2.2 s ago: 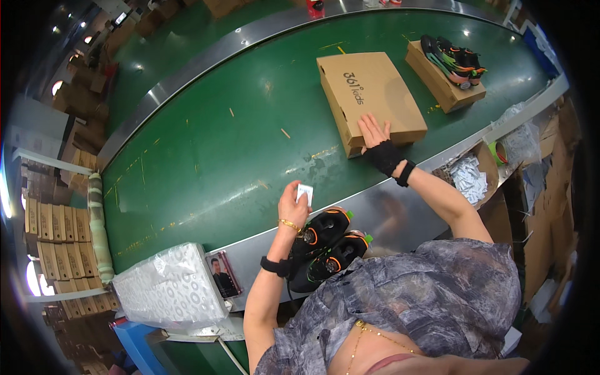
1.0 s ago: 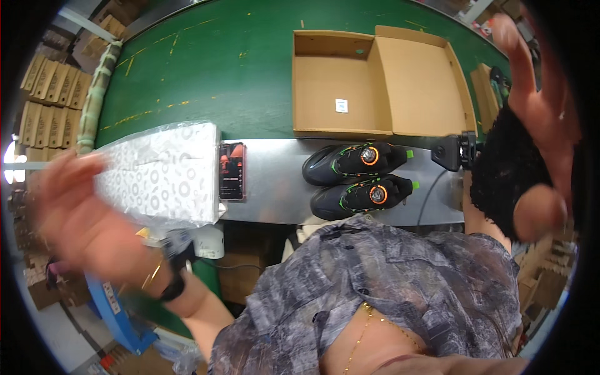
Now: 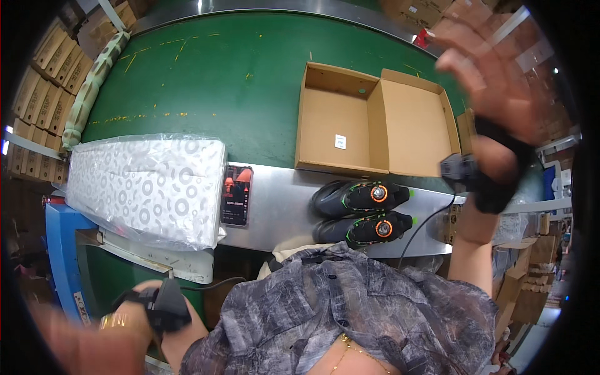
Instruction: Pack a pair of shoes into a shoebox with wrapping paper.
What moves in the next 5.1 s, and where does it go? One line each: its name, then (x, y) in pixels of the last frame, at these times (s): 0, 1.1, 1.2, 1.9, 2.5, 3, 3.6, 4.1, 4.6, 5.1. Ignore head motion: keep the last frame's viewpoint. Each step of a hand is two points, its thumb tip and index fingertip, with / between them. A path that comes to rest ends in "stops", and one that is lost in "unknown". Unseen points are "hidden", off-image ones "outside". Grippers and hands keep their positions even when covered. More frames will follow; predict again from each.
brown cardboard shoebox: (373, 124) (374, 130) (374, 131) (378, 112) stops
black sneaker with green and orange trim: (364, 229) (364, 229) (364, 229) (364, 229) (364, 229) (364, 229) (369, 228) (379, 110) (330, 157) hidden
white patterned wrapping paper sheet: (150, 190) (150, 190) (150, 190) (247, 108) (357, 99) (386, 128) (383, 119) (378, 116) (387, 105) (383, 114)
left hand: (63, 302)/(47, 270) (184, 189)/(178, 184) (186, 190)/(180, 186) (217, 77)/(214, 79) (321, 128)/(311, 104) (277, 113)/(265, 127) (317, 132)/(315, 140) (292, 133)/(288, 131) (354, 118)/(344, 103) (358, 160)/(343, 160)
right hand: (425, 129)/(441, 67) (362, 180)/(355, 173) (362, 180)/(355, 173) (336, 193)/(327, 134) (453, 127)/(458, 124) (472, 193)/(478, 192) (400, 238)/(401, 233) (388, 129)/(385, 131) (345, 148)/(340, 133) (442, 167)/(440, 165)

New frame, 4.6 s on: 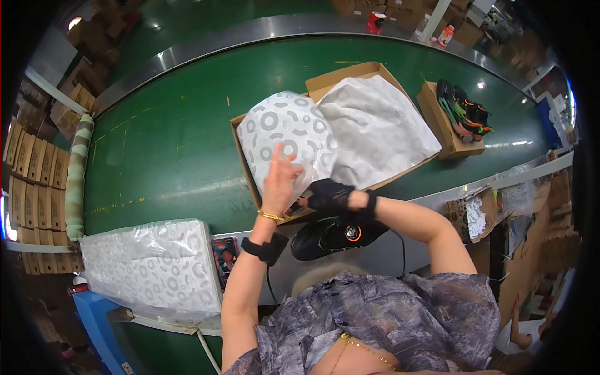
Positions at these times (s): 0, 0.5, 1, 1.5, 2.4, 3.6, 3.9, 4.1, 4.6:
brown cardboard shoebox: (330, 142) (330, 142) (330, 142) (330, 142) (263, 168) (158, 372) stops
black sneaker with green and orange trim: (337, 237) (337, 237) (333, 227) (283, 145) hidden hidden hidden hidden hidden
left hand: (301, 167)/(290, 148) (325, 200)/(311, 205) (316, 268)/(301, 238) (291, 176)/(306, 180) (250, 198)/(249, 202) (198, 339)/(202, 338) outside outside outside
right hand: (307, 194)/(299, 177) (422, 170)/(421, 167) (372, 201)/(356, 201) (354, 213)/(349, 206) (339, 189)/(316, 174) (382, 235)/(391, 217) (386, 233)/(394, 218) stops

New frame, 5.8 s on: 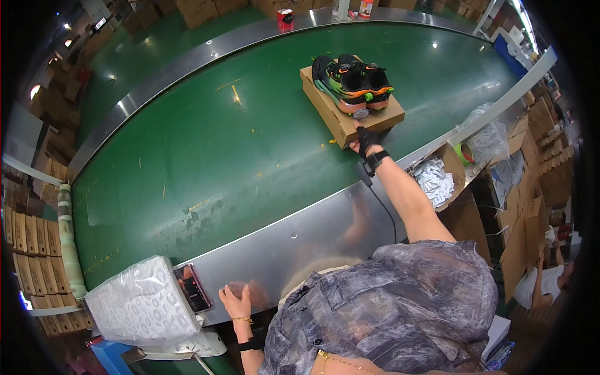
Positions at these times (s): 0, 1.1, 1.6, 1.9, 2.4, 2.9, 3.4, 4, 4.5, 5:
brown cardboard shoebox: (351, 111) (322, 144) (322, 144) (320, 150) (330, 135) (294, 144) (296, 146) (285, 150) (274, 157) (274, 152)
black sneaker with green and orange trim: (339, 85) (260, 176) (260, 273) (270, 268) stops
black sneaker with green and orange trim: (371, 82) (303, 172) (264, 239) (271, 236) stops
small white desiccant packet: hidden hidden hidden hidden hidden hidden (421, 148) (232, 193) stops
left hand: (246, 287)/(226, 284) (260, 279)/(228, 277) (198, 262)/(193, 258) (228, 213)/(221, 205) (257, 184)/(249, 177) (219, 210)/(215, 208) (184, 239)/(182, 234) (167, 288)/(158, 288) (141, 296)/(145, 296) (157, 298)/(153, 296)
right hand: (355, 121)/(357, 130) (291, 215)/(291, 205) (280, 260)/(282, 250) (298, 187)/(295, 174) (350, 163)/(360, 145) (412, 176)/(412, 175) (422, 157)/(423, 156) (271, 218)/(255, 206) (264, 219)/(253, 214) (273, 222)/(250, 215)

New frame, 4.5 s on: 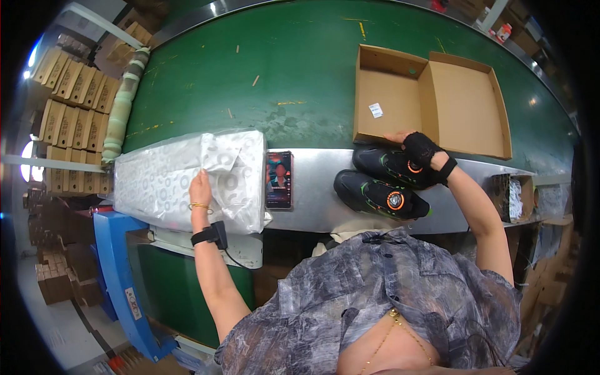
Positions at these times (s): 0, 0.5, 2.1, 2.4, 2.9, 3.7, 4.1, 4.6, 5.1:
brown cardboard shoebox: (427, 101) (427, 98) (417, 96) (417, 96) (414, 95) (412, 93) (408, 92) (405, 89) (396, 84)
white patterned wrapping paper sheet: (192, 180) (191, 183) (190, 176) (190, 176) (191, 181) (193, 178) (192, 181) (177, 182) (237, 90)
left hand: (203, 171)/(206, 173) (224, 179)/(216, 176) (245, 185)/(241, 182) (244, 187)/(241, 185) (255, 184)/(246, 183) (245, 186)/(242, 190) (222, 187)/(224, 191) (113, 196)/(114, 199) (213, 57)/(219, 54)
right hand: (400, 147)/(390, 137) (404, 154)/(387, 137) (407, 157)/(390, 136) (405, 157)/(387, 135) (404, 156)/(386, 135) (400, 159)/(384, 135) (401, 156)/(382, 135) (396, 158)/(378, 135) (387, 174)/(368, 121)

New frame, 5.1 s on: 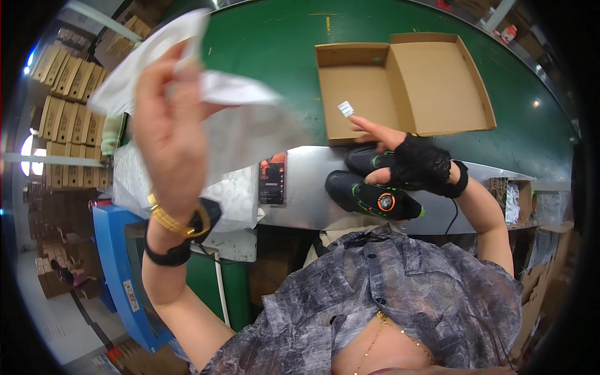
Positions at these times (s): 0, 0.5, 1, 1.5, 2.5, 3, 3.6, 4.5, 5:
brown cardboard shoebox: (398, 88) (398, 88) (398, 88) (398, 88) (398, 88) (398, 88) (398, 88) (398, 88) (342, 66)
black sneaker with green and orange trim: (373, 197) (373, 197) (373, 197) (371, 195) (357, 120) hidden hidden hidden hidden
black sneaker with green and orange trim: (373, 161) (373, 161) (373, 161) (373, 161) (373, 161) (384, 172) (367, 171) (340, 84) hidden
white patterned wrapping paper sheet: (211, 103) (329, 59) (424, 82) (408, 80) (403, 61) (387, 80) (383, 82) (383, 82) hidden
left hand: (188, 70)/(196, 65) (431, 66)/(408, 19) (286, 111)/(262, 107) (314, 103)/(311, 106) (364, 93)/(358, 84) (361, 129)/(348, 103) (348, 191)/(338, 143) (344, 89)/(351, 111) (284, 97)/(295, 103)
right hand: (374, 178)/(357, 122) (435, 69)/(437, 62) (520, 134)/(526, 138) (402, 216)/(405, 216) (361, 117)/(362, 109) (411, 189)/(418, 175) (391, 178)/(386, 139) (390, 165)/(390, 152) (388, 127)/(388, 105)

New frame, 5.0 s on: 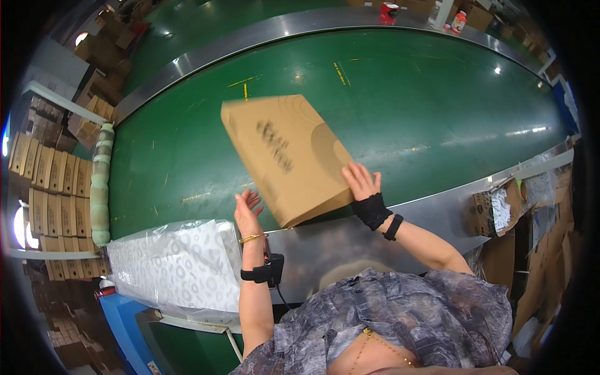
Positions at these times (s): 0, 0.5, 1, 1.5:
brown cardboard shoebox: (289, 157) (294, 164) (269, 195) (171, 368)
left hand: (244, 191)/(257, 189) (272, 198)/(274, 201) (243, 259)/(254, 248) outside/(199, 372)
right hand: (354, 188)/(348, 167) (354, 191)/(339, 178) (382, 207)/(381, 181) (374, 241)/(370, 224)

